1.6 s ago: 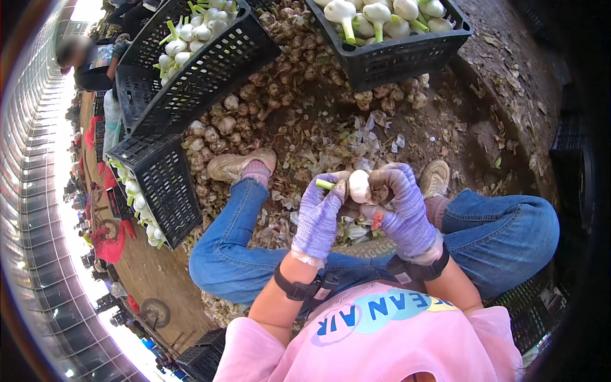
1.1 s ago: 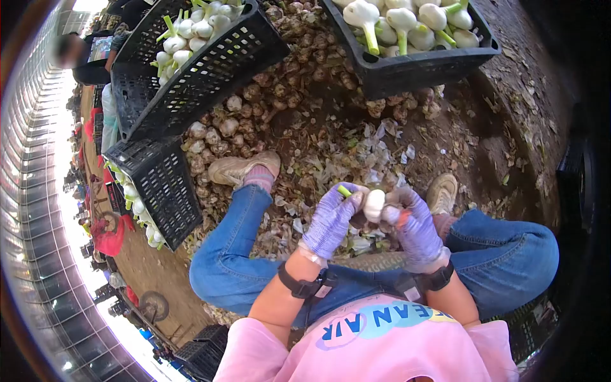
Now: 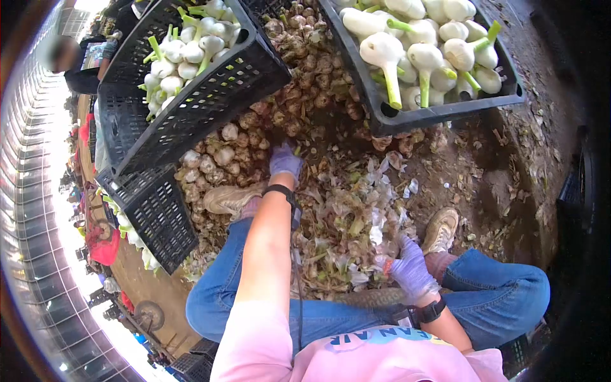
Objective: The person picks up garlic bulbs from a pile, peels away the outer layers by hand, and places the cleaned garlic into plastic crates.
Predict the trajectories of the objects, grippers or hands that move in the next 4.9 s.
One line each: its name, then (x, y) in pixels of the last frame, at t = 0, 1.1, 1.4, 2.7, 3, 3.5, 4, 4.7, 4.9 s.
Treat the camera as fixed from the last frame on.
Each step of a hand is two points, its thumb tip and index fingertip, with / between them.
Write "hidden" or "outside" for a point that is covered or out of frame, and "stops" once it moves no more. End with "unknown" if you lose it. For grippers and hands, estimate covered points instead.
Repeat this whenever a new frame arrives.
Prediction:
small garlic bulb with green stem: hidden (375, 309) (369, 316) (344, 290) (320, 293) (327, 312) (323, 283) (331, 270) (349, 284)
garlic bulb with green stem: hidden (382, 297) (376, 310) (369, 289) (340, 296) (352, 325) (343, 276) (343, 261) (366, 280)
left hand: (294, 157)/(284, 141) (393, 326)/(383, 282) (384, 343)/(372, 286) (362, 287)/(355, 259) (325, 304)/(334, 264) (361, 314)/(369, 285) (331, 269)/(345, 255) (327, 255)/(336, 243) (351, 268)/(354, 255)
right hand: (377, 258)/(384, 247) (401, 295)/(396, 270) (397, 310)/(391, 292) (379, 322)/(374, 298) (453, 278)/(445, 240) (369, 330)/(366, 317) (372, 324)/(377, 306) (379, 300)/(380, 270) (372, 302)/(368, 291)

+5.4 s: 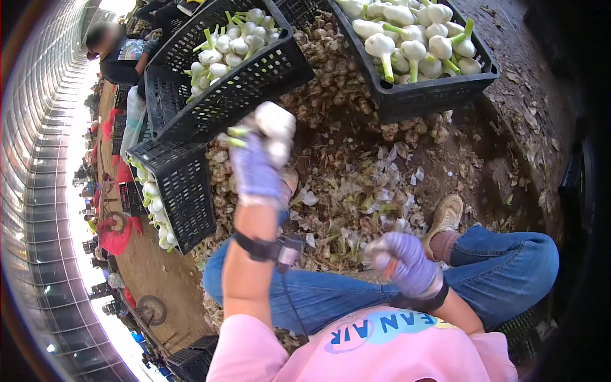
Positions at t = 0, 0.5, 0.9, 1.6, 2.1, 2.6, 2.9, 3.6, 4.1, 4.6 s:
small garlic bulb with green stem: (277, 152) (187, 109) stops
large garlic bulb with thick stem: hidden (250, 138) (260, 141) (354, 284) (323, 292) (302, 282) (298, 263) (268, 170) hidden hidden
left hand: (241, 116)/(255, 112) (252, 143)/(238, 137) (270, 148)/(251, 138) (355, 294)/(348, 275) (285, 285)/(335, 272) (269, 303)/(290, 262) (286, 275)/(280, 262) (245, 192)/(256, 166) (267, 154)/(256, 151) (231, 138)/(210, 143)
right hand: (374, 263)/(369, 253) (379, 226)/(381, 212) (376, 213)/(378, 205) (369, 283)/(366, 261) (348, 307)/(345, 292) (338, 275)/(327, 255) (331, 240)/(327, 231) (318, 235)/(319, 221) (352, 222)/(346, 217) (352, 208)/(349, 203)

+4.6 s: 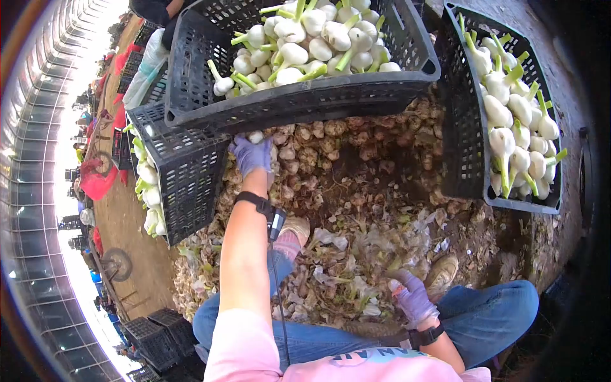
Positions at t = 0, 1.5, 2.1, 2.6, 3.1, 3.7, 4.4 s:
large round garlic bulb: (255, 137) (351, 375) (355, 360) (324, 349) (363, 317) hidden hidden
left hand: (269, 141)/(239, 137) (336, 359)/(360, 330) (347, 353)/(351, 346) (298, 347)/(311, 313) (343, 311)/(339, 288) (342, 214)/(338, 202) (394, 302)/(388, 259)
right hand: (393, 285)/(389, 275) (384, 367)/(376, 351) (421, 340)/(408, 325) (403, 377)/(424, 345) (430, 335)/(430, 315) (396, 296)/(394, 290) (401, 304)/(403, 285)

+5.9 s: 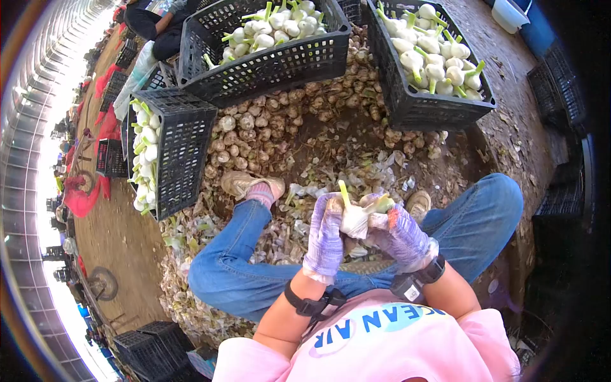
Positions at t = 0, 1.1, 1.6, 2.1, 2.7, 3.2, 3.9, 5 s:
small garlic bulb with thin stem: (354, 220) (344, 237) (340, 224) (338, 199) (199, 8) hidden hidden hidden
large garlic bulb with green stem: hidden hidden hidden hidden hidden (244, 116) (348, 188) (347, 211)
left hand: (334, 203)/(345, 197) (342, 224)/(349, 200) (326, 210)/(337, 200) (322, 198)/(328, 190) (216, 102)/(214, 90) (251, 129)/(251, 114) (360, 209)/(338, 156) (329, 208)/(340, 189)
right hand: (368, 217)/(361, 205) (361, 242)/(352, 223) (363, 241)/(360, 238) (352, 219)/(356, 195) (366, 193)/(358, 191) (358, 204)/(356, 198) (366, 174)/(357, 164) (397, 195)/(373, 191)

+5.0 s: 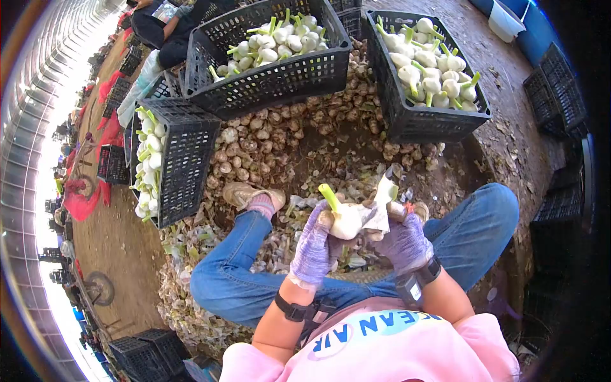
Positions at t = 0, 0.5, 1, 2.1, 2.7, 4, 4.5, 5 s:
large garlic bulb with green stem: (347, 221) (339, 217) (348, 230) (344, 236) (350, 215) hidden hidden hidden
slender garlic bulb with pale stem: hidden hidden hidden hidden hidden hidden (260, 129) (344, 176)
left hand: (329, 216)/(340, 199) (356, 241)/(330, 197) (357, 246)/(337, 205) (327, 241)/(326, 230) (326, 222)/(326, 205) (297, 155)/(289, 151) (273, 138)/(264, 130) (348, 197)/(338, 162)
right hand: (394, 204)/(371, 200) (375, 216)/(371, 198) (368, 226)/(362, 218) (415, 188)/(402, 180) (367, 223)/(374, 199) (360, 220)/(358, 216) (359, 208)/(356, 207) (360, 174)/(356, 166)

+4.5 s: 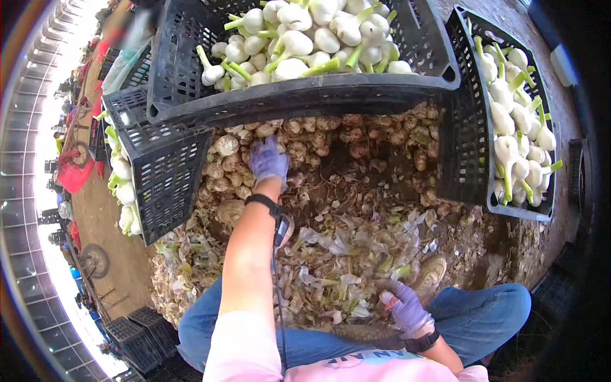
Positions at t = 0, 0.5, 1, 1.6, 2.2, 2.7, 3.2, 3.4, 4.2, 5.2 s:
slender garlic bulb with pale stem: (270, 141) (384, 330) (372, 381) (374, 367) (369, 375) (370, 373) (350, 330) (339, 318) hidden hidden
small brown garlic bulb: hidden hidden hidden hidden hidden hidden hidden hidden (308, 190) (373, 376)
left hand: (288, 157)/(275, 142) (378, 338)/(384, 334) outside/(376, 363) (352, 360)/(373, 335) outside/(371, 362) outside/(366, 371) (327, 334)/(339, 323) (300, 333)/(312, 307) (308, 196)/(305, 183) (373, 373)/(379, 371)
right hand: (382, 297)/(378, 288) (404, 334)/(403, 312) outside/(388, 376) (415, 374)/(395, 366) outside/(392, 359) (391, 365)/(390, 356) (420, 362)/(420, 348) (385, 336)/(383, 327) (378, 294)/(377, 280) (388, 380)/(389, 365)

